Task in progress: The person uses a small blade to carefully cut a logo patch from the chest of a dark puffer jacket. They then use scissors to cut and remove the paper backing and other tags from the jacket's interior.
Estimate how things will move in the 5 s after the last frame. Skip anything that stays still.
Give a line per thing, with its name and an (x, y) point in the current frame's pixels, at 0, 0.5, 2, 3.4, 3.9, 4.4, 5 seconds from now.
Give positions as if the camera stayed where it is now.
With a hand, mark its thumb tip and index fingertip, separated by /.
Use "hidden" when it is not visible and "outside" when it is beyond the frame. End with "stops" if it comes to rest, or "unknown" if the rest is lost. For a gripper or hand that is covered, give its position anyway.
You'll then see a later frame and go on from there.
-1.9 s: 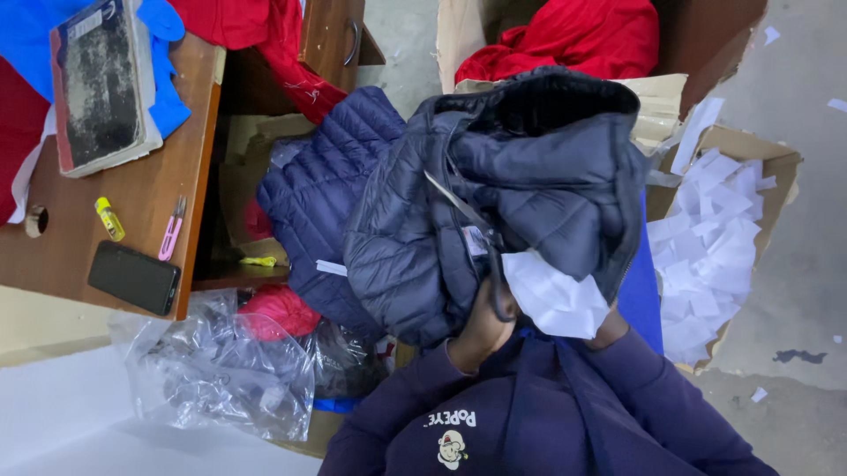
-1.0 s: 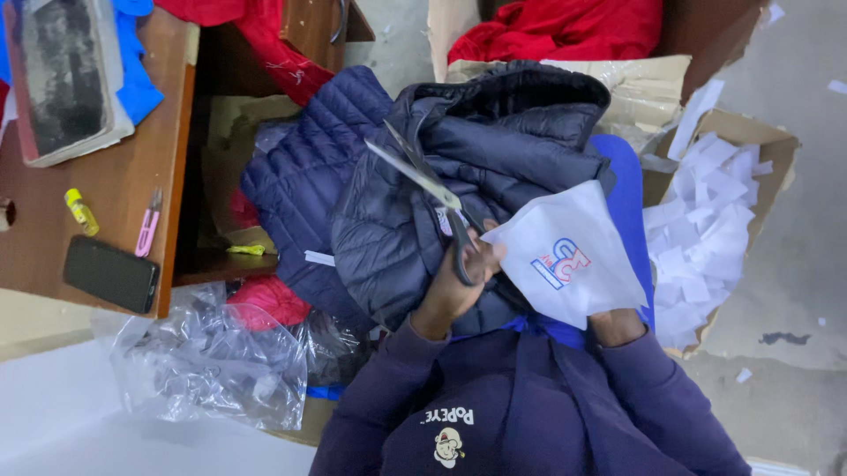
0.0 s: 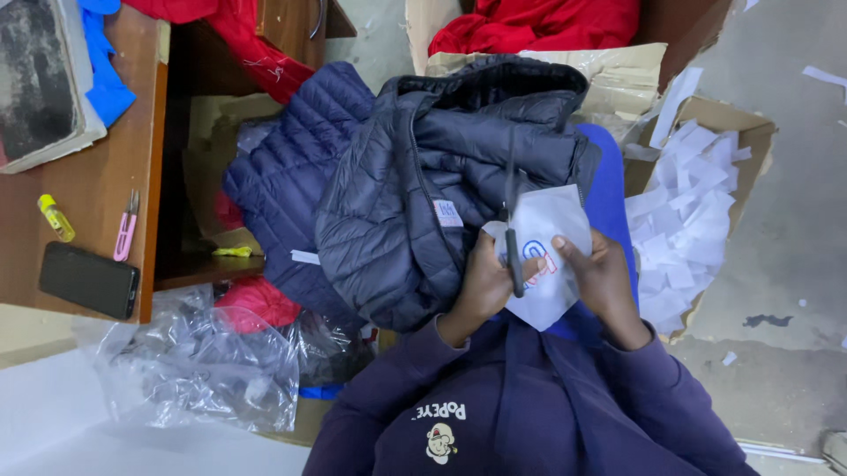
large black-handled scissors: (511, 222) (539, 222) (462, 195) (488, 234) (492, 205) (493, 172) (505, 195)
dark puffer jacket with chest logo: (450, 192) (447, 195) (442, 195) (440, 191) (432, 196) (439, 185) (443, 190)
white paper backing: (545, 254) (543, 262) (531, 257) (511, 262) (524, 253) (527, 248) (528, 229)
left hand: (556, 263)/(524, 232) (545, 255)/(523, 241) (508, 249)/(495, 235) (525, 276)/(502, 270) (536, 260)/(519, 241) (505, 219)/(484, 196) (503, 221)/(491, 208)
right hand: (550, 235)/(557, 249) (550, 261)/(566, 283) (521, 267)/(530, 222) (523, 256)/(526, 229) (524, 246)/(532, 213) (620, 225)/(547, 209) (531, 238)/(555, 216)

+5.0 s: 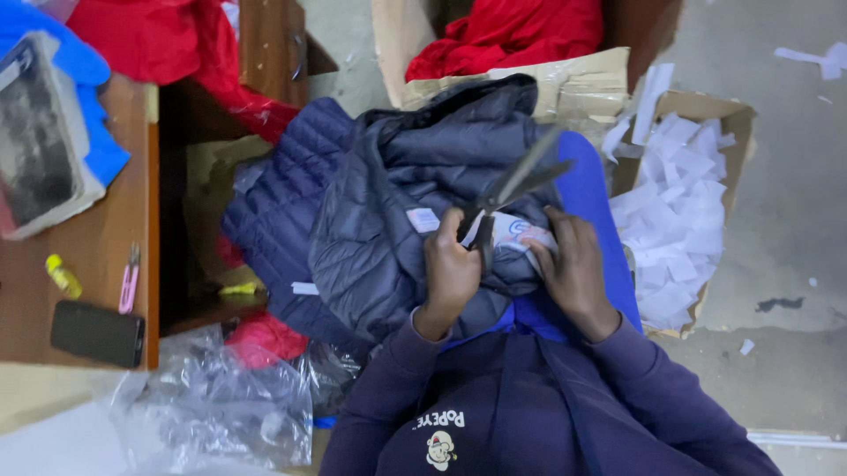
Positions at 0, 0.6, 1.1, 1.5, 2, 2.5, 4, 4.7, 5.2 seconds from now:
large black-handled scissors: (490, 205) (538, 226) (502, 303) (512, 286) (526, 267) (504, 248) (482, 261) (443, 245) (460, 319)
white paper backing: (516, 235) (564, 240) (586, 221) (578, 241) (575, 244) (566, 249) (526, 233) (519, 248) (526, 211)
left hand: (491, 230)/(477, 218) (532, 279)/(522, 249) (480, 357)/(462, 354) (510, 328)/(499, 322) (517, 301)/(502, 306) (523, 277)/(512, 266) (520, 306)/(520, 302) (467, 251)/(452, 252) (464, 355)/(452, 354)
right hand: (521, 244)/(543, 221) (536, 232)/(539, 248) (575, 215)/(570, 236) (563, 238)/(562, 228) (562, 240)/(562, 204) (578, 247)/(581, 261) (527, 240)/(537, 242) (525, 241)/(509, 241) (539, 210)/(521, 206)

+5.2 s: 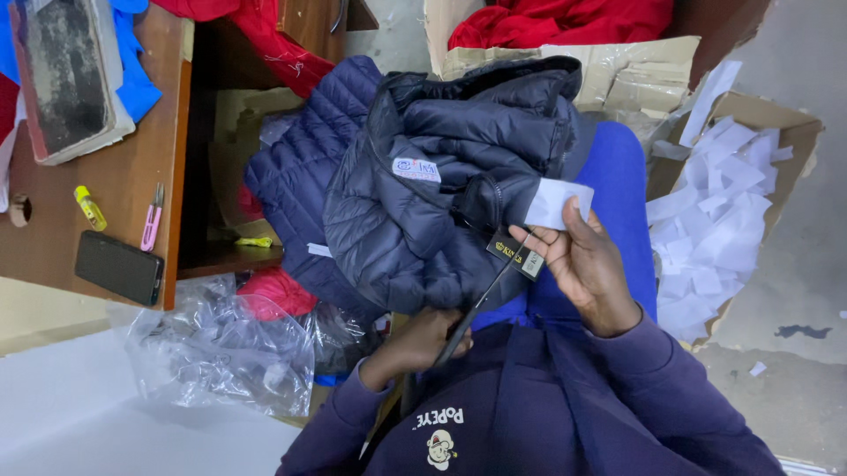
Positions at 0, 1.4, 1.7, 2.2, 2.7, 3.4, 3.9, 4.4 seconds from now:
large black-handled scissors: (476, 307) (488, 240) (475, 202) (505, 215) (335, 241) (134, 151) (127, 153) (127, 153)
dark puffer jacket with chest logo: (450, 182) (445, 184) (446, 183) (452, 182) (469, 181) (459, 191) (453, 193) (448, 179)
white paper backing: (559, 205) (534, 259) (556, 255) hidden hidden hidden hidden hidden
left hand: (474, 343)/(462, 340) (508, 282)/(498, 288) (504, 227)/(490, 201) (522, 255)/(514, 237) (372, 223)/(384, 228) (169, 176)/(122, 184) (234, 191)/(207, 184) (481, 252)/(479, 232)
right hand: (573, 205)/(554, 198) (539, 248)/(521, 244) (557, 243)/(537, 244) (662, 218)/(700, 209) (596, 228)/(601, 225) (564, 227)/(578, 214) (559, 205)/(582, 177) (565, 200)/(564, 191)

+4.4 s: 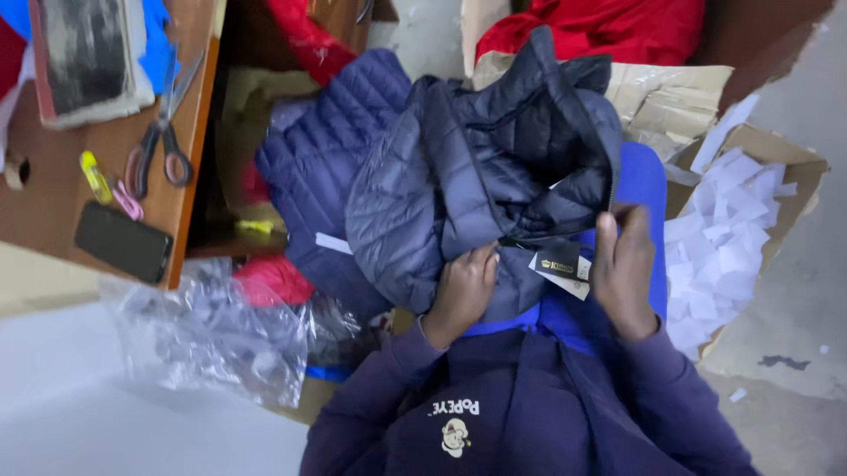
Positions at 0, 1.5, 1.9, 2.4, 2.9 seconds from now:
dark puffer jacket with chest logo: (483, 185) (487, 190) (501, 197) (509, 207) (503, 209)
left hand: (503, 261)/(502, 241) (498, 283)/(486, 285) (498, 323)/(478, 337) (418, 238)/(343, 218) (383, 234)/(385, 212)
right hand: (607, 220)/(602, 211) (592, 187)/(588, 208) (681, 89)/(705, 64) (677, 180)/(660, 196) (550, 287)/(533, 288)

